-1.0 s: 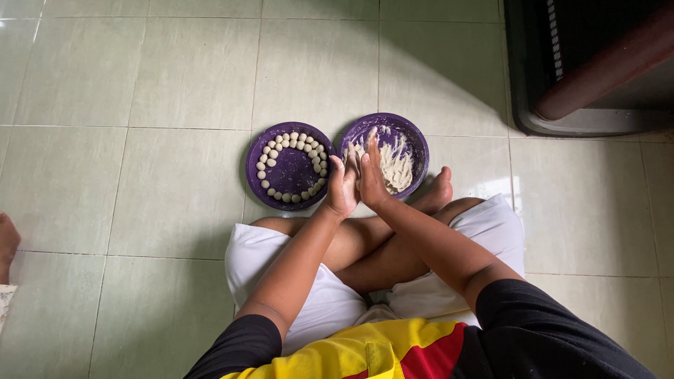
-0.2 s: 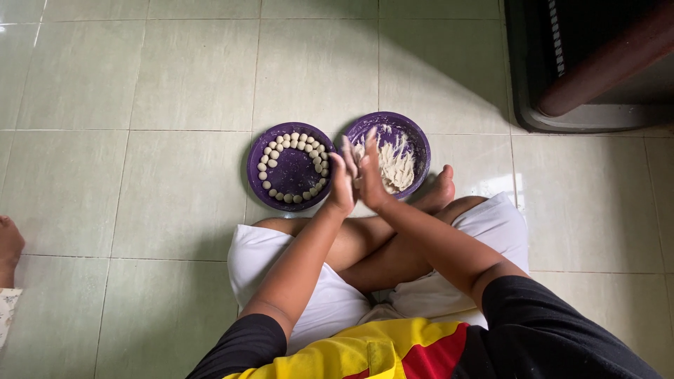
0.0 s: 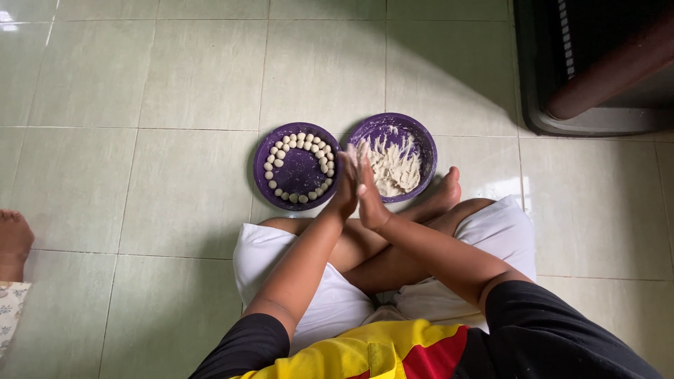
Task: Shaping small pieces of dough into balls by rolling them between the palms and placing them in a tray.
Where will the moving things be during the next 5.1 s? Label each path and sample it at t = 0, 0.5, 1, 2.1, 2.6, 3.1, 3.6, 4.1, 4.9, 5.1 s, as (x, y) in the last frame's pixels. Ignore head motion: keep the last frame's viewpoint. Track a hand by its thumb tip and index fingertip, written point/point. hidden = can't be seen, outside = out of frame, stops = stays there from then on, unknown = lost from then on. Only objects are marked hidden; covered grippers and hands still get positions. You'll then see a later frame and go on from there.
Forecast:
small dough ball: (357, 182) (354, 182) hidden (360, 180) hidden hidden hidden hidden (278, 137) (282, 136)
left hand: (330, 147)/(344, 140) (357, 158)/(330, 141) (352, 157)/(355, 140) (362, 147)/(374, 139) (360, 152)/(365, 138) (369, 156)/(372, 145) (386, 157)/(377, 153) (375, 160)/(378, 176) (298, 156)/(294, 151) (297, 157)/(295, 155)
right hand: (361, 179)/(358, 139) (373, 166)/(373, 137) (385, 149)/(390, 129) (358, 177)/(361, 145) (392, 143)/(399, 124) (393, 140)/(401, 118) (412, 132)/(412, 122) (400, 120)/(406, 106) (307, 144)/(308, 154) (306, 145)/(308, 156)

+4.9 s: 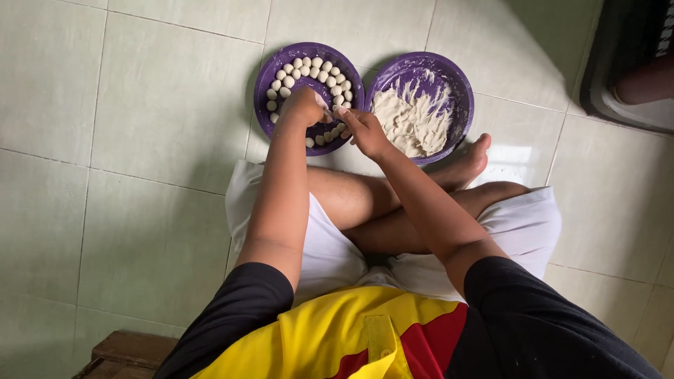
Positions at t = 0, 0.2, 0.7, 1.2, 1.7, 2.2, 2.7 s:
small dough ball: (324, 114) (326, 109) (337, 118) (346, 192) stops
left hand: (324, 115)/(320, 108) (322, 116)/(319, 112) (326, 111)/(324, 108) (390, 144)/(384, 113) (381, 164)/(381, 133) stops
right hand: (341, 108)/(338, 117) (339, 108)/(337, 118) (348, 109)/(350, 105) (422, 151)/(421, 129) (402, 166)/(394, 145) (405, 161)/(402, 150) (407, 154)/(397, 146)

